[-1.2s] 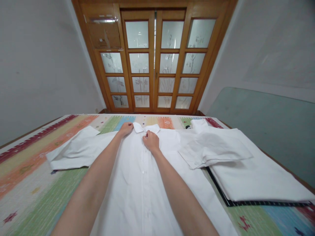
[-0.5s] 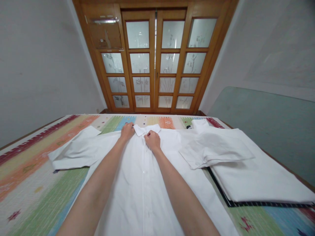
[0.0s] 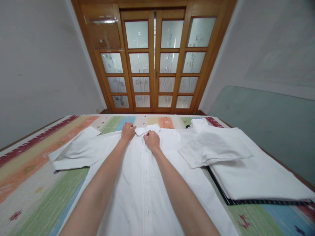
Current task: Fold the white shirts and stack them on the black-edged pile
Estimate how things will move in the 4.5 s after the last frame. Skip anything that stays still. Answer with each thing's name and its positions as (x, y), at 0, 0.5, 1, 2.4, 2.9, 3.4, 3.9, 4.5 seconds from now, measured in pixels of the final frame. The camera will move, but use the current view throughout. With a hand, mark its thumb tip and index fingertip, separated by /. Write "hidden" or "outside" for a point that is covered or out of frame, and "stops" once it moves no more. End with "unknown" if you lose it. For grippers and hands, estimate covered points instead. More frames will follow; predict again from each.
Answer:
left hand: (134, 129)/(136, 130) (137, 137)/(138, 136) (142, 137)/(143, 135) (141, 136)/(143, 135) (139, 127)/(140, 130) (141, 130)/(140, 132) (143, 133)/(144, 133) (144, 134)/(145, 134)

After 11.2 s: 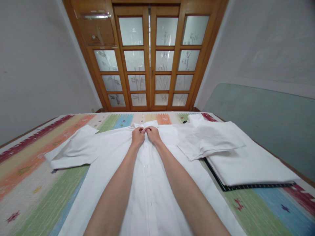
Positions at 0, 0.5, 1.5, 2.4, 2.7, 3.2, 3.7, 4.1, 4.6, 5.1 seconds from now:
left hand: (144, 131)/(145, 129) (143, 131)/(145, 130) (143, 134)/(145, 132) (142, 130)/(144, 130) (142, 130)/(143, 130) (138, 128)/(137, 123) (137, 129)/(138, 126) (131, 132)/(130, 125) (130, 128)/(131, 128) (128, 128)/(132, 120)

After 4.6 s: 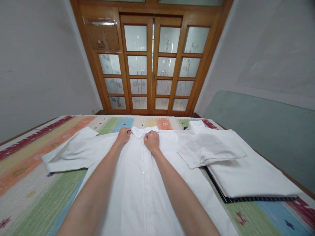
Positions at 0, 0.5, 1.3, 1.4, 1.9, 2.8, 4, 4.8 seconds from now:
left hand: (130, 132)/(132, 132) (128, 131)/(132, 124) (134, 130)/(131, 129) (134, 130)/(132, 130) (136, 142)/(133, 137) (140, 156)/(134, 146) (137, 144)/(133, 137) (136, 138)/(134, 134)
right hand: (147, 136)/(145, 136) (149, 135)/(147, 135) (151, 135)/(149, 136) (151, 135)/(149, 136) (146, 142)/(148, 136) (149, 152)/(153, 143) (151, 138)/(155, 132) (153, 137)/(155, 132)

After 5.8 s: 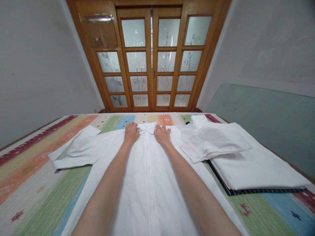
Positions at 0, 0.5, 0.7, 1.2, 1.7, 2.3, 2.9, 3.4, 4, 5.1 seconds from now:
white short-sleeved button-up shirt: (149, 172) (149, 173) (149, 173) (149, 177) (149, 177) (149, 177) (150, 180) (146, 172) stops
left hand: (136, 130)/(137, 126) (134, 128)/(135, 124) (134, 129)/(134, 129) (140, 137)/(135, 133) (145, 144)/(138, 135) (145, 150)/(146, 143) (144, 145)/(144, 140) (131, 124)/(134, 127) (137, 123)/(134, 126) (132, 128)/(134, 126)
right hand: (156, 130)/(155, 127) (156, 130)/(157, 128) (156, 130)/(156, 131) (153, 137)/(157, 131) (152, 145)/(157, 137) (150, 148)/(148, 148) stops

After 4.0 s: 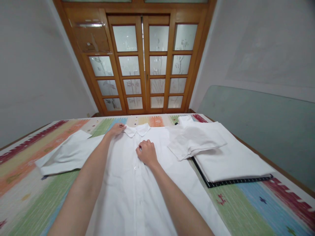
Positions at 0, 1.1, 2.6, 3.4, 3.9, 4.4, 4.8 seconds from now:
white short-sleeved button-up shirt: (137, 174) (137, 176) (143, 183) (143, 181) stops
left hand: (127, 126)/(124, 129) (123, 131)/(125, 129) (134, 150)/(136, 151) stops

